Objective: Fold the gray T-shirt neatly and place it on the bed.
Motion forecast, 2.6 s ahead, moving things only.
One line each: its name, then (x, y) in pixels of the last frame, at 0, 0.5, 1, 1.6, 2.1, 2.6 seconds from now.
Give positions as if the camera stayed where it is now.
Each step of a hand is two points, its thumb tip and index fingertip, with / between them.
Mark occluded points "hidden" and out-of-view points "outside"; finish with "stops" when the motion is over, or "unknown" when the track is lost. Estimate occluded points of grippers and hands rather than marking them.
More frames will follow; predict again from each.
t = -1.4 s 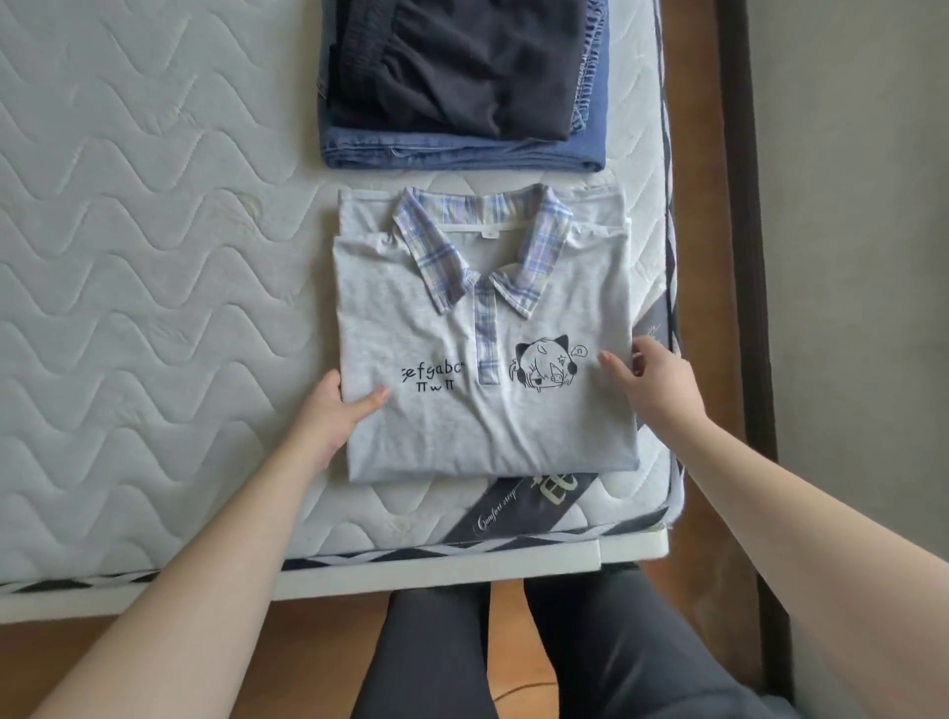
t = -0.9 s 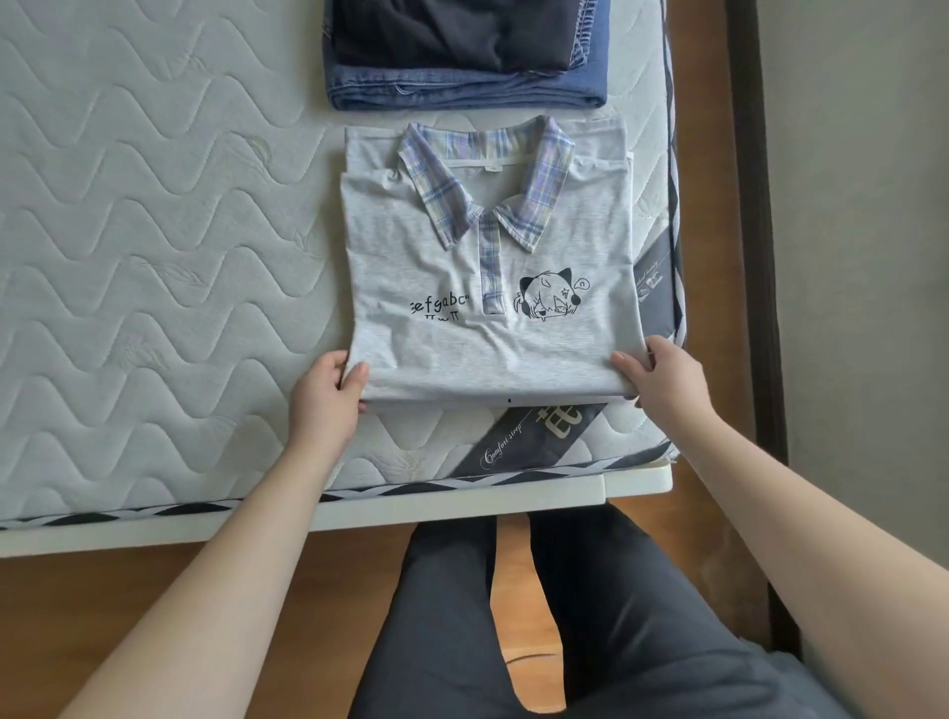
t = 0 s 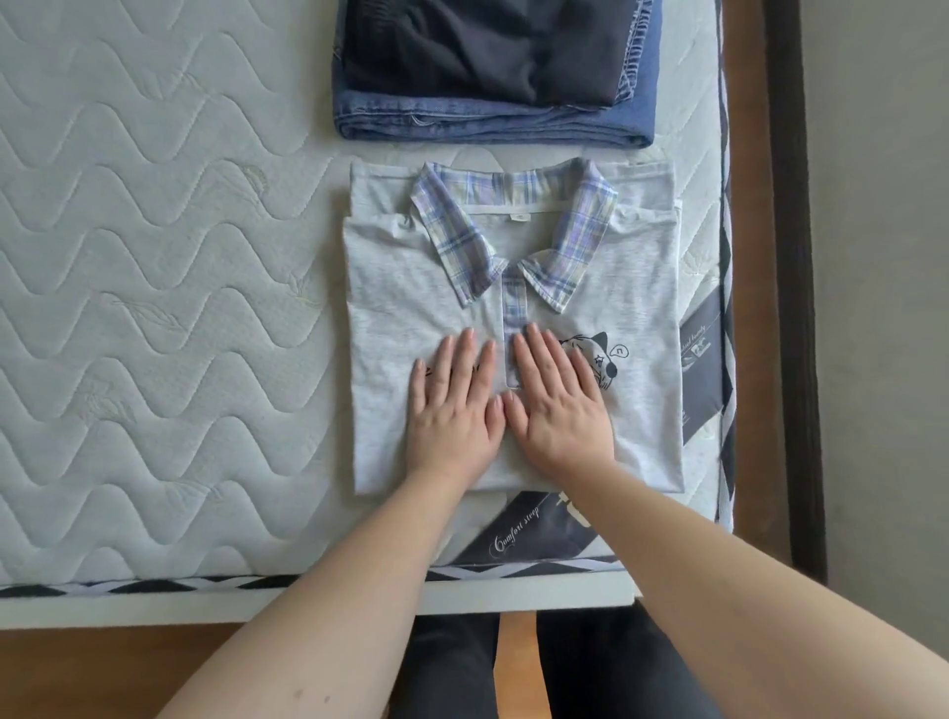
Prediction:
left hand: (493, 400)/(483, 346) (423, 371)/(401, 323) (474, 243)/(441, 186) (434, 277)/(399, 227) (484, 451)/(469, 400) (407, 536)/(384, 476)
right hand: (512, 390)/(526, 339) (595, 353)/(626, 303) (540, 234)/(575, 177) (602, 259)/(644, 209) (545, 448)/(558, 397) (630, 528)/(659, 471)

